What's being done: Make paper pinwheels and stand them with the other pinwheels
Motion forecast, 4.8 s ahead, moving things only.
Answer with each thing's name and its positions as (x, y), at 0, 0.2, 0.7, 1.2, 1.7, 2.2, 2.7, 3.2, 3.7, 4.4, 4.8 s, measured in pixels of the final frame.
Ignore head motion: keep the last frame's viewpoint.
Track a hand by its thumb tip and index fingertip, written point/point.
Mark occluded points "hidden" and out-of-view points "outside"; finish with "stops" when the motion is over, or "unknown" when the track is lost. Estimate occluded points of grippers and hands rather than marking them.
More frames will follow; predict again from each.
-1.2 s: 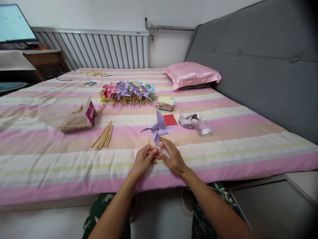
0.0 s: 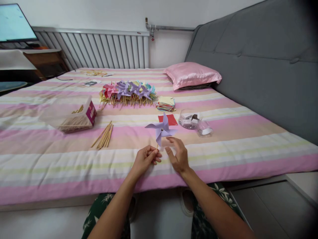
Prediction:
purple paper pinwheel: (162, 129) (165, 131) (164, 131) (165, 131) (165, 131) (174, 137) (176, 138) (176, 139) (172, 136) (166, 132) (166, 132)
left hand: (160, 150)/(158, 153) (160, 151)/(159, 154) (161, 151)/(159, 153) (160, 151)/(159, 154) (160, 151)/(159, 154) (163, 155)/(162, 158) (162, 156)/(162, 159) (162, 156)/(162, 160) (162, 154)/(162, 157) (160, 151)/(160, 153) (160, 152)/(160, 154)
right hand: (167, 147)/(168, 137) (175, 142)/(183, 129) (163, 151)/(163, 139) (180, 141)/(186, 128) (173, 145)/(168, 140) (174, 138)/(174, 137) (174, 138)/(175, 138) (174, 139)/(175, 140) (176, 138)/(174, 136) (172, 141)/(172, 145) (173, 140)/(173, 144)

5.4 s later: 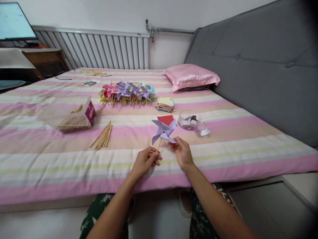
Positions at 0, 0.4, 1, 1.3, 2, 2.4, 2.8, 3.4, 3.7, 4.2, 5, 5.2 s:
purple paper pinwheel: (164, 131) (162, 130) (163, 131) (163, 131) (164, 131) (163, 130) (151, 126) (148, 98) (147, 86) (144, 83) (141, 95) (140, 95)
left hand: (159, 152)/(159, 154) (159, 151)/(159, 154) (159, 152)/(159, 154) (159, 152)/(158, 154) (161, 154)/(157, 156) (159, 152)/(157, 155) (154, 147)/(154, 150) (147, 118)/(147, 120) (143, 105)/(144, 105) (133, 111)/(132, 112) (135, 113)/(135, 113) (135, 113)/(135, 114)
right hand: (177, 137)/(173, 142) (177, 137)/(172, 141) (176, 137)/(172, 142) (177, 137)/(172, 142) (176, 137)/(171, 142) (177, 137)/(172, 142) (162, 145)/(162, 142) (145, 116)/(145, 117) (141, 101)/(142, 102) (137, 94)/(138, 96) (138, 105)/(138, 106) (137, 104)/(138, 105)

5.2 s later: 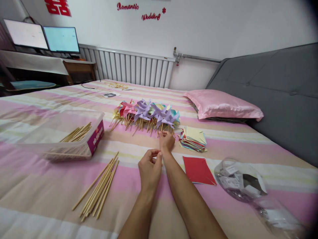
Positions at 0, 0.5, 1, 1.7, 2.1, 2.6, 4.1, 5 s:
red paper square: (198, 171) (198, 171) (198, 171) (197, 166) (198, 167) (197, 167) (198, 163) (196, 162)
left hand: (161, 152)/(161, 152) (161, 149)/(158, 148) (168, 152)/(164, 150) (174, 154)/(170, 153) (175, 155)/(171, 155) stops
right hand: (161, 132)/(162, 132) (167, 134)/(167, 131) (203, 168)/(198, 155) (202, 183)/(192, 163) (203, 182)/(194, 162) (204, 182)/(194, 171) (202, 172)/(197, 168) (206, 176)/(197, 160)

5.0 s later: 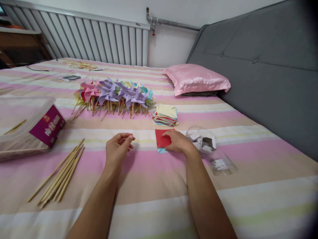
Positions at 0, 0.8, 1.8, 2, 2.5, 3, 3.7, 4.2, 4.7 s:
red paper square: (164, 138) (164, 138) (164, 138) (163, 138) (169, 129) (155, 119) (135, 146) (138, 142) (136, 143)
left hand: (134, 136)/(132, 136) (134, 136)/(132, 136) (135, 136)/(133, 136) (134, 136)/(133, 136) (135, 136)/(133, 136) (129, 134)/(127, 134) (130, 135)/(130, 137) (129, 142)/(128, 139) (134, 147)/(135, 137)
right hand: (168, 148)/(163, 136) (167, 148)/(164, 138) (163, 146)/(161, 141) (168, 142)/(162, 144) (174, 133)/(169, 127) (161, 123)/(157, 117) (135, 151)/(133, 139) (152, 138)/(148, 131) (137, 149)/(137, 136)

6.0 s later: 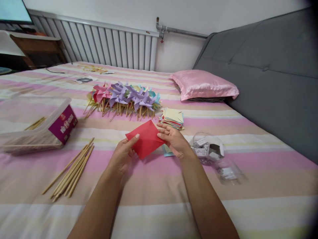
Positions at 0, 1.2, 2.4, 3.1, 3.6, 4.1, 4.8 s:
red paper square: (146, 139) (148, 138) (152, 130) (146, 143) (145, 145) (147, 146) (148, 147)
left hand: (141, 135)/(143, 134) (143, 136)/(147, 138) (143, 140)/(139, 126) (144, 137)/(145, 138) (146, 139)/(146, 140) (147, 141)/(148, 142) (148, 142)/(150, 145)
right hand: (157, 134)/(157, 125) (158, 136)/(157, 129) (162, 134)/(155, 131) (161, 145)/(151, 145) (159, 149)/(155, 149) (154, 149)/(155, 150) (153, 148)/(156, 151)

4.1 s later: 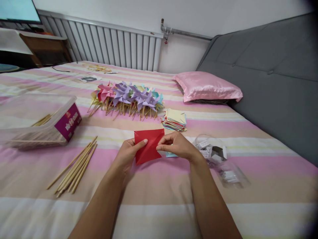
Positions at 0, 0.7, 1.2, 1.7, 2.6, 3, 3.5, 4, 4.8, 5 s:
red paper square: (150, 145) (151, 147) (151, 148) (151, 149) (150, 145) (150, 144) (148, 143) (153, 142) (141, 135) (144, 137)
left hand: (150, 140)/(151, 142) (151, 142)/(153, 144) (152, 143)/(154, 145) (155, 145)/(155, 144) (154, 142)/(152, 143) (152, 141)/(152, 139) (150, 139)/(149, 138) (150, 138)/(148, 139) (122, 126)/(141, 126) (139, 133)/(143, 132)
right hand: (157, 148)/(158, 150) (156, 148)/(159, 150) (156, 147)/(160, 151) (155, 148)/(160, 152) (155, 144)/(159, 144) (153, 141)/(156, 135) (161, 127)/(159, 128) (161, 133)/(159, 133) (153, 140)/(147, 140) (156, 139)/(149, 141)

